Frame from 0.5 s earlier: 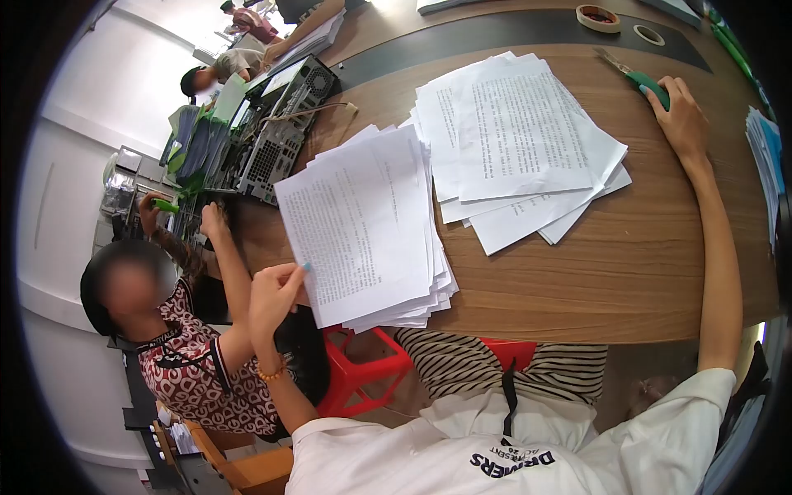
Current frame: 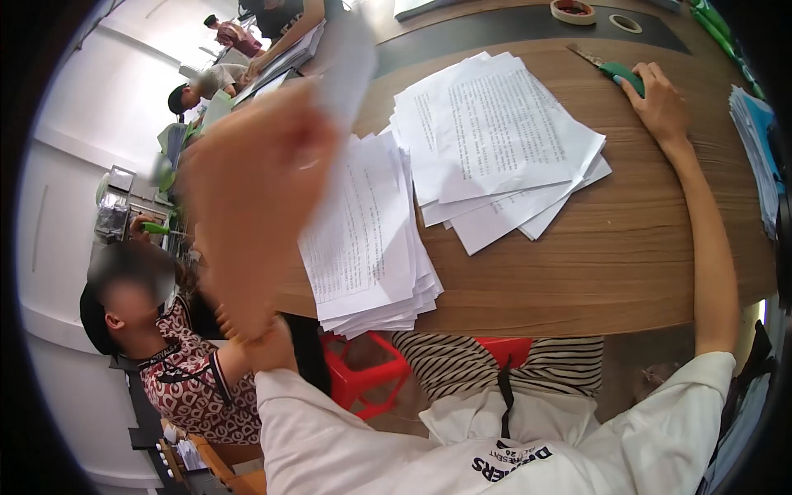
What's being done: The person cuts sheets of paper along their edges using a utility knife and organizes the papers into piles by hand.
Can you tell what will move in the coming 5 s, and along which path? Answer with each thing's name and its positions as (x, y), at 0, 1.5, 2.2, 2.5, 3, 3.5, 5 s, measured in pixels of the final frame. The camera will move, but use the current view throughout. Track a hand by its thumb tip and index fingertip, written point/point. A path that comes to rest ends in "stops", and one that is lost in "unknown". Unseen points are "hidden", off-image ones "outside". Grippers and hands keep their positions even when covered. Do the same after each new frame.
green utility knife: (613, 71) (609, 261) (611, 245) (595, 218) (596, 188) (576, 146) (611, 49)
printed paper sheet: (346, 80) hidden (486, 158) (485, 159) (483, 160) (483, 158) (474, 144)
right hand: (622, 78)/(636, 77) (625, 289)/(643, 263) (624, 268)/(642, 247) (608, 241)/(627, 221) (610, 209)/(626, 191) (591, 161)/(604, 142) (622, 59)/(633, 54)

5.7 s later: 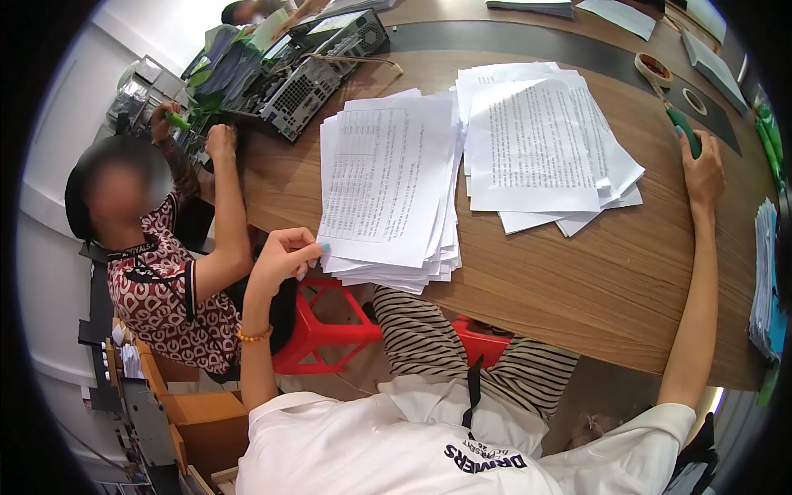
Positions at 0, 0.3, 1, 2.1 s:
green utility knife: (677, 119) (674, 120) (674, 110) (621, 237)
printed paper sheet with table: (386, 179) (318, 150) (538, 122) (557, 131)
left hand: (321, 246)/(315, 257) (238, 140)/(233, 128) (567, 133)/(578, 117) (557, 134)/(561, 110)
right hand: (685, 132)/(694, 133) (682, 133)/(692, 132) (680, 125)/(691, 128) (630, 264)/(650, 255)

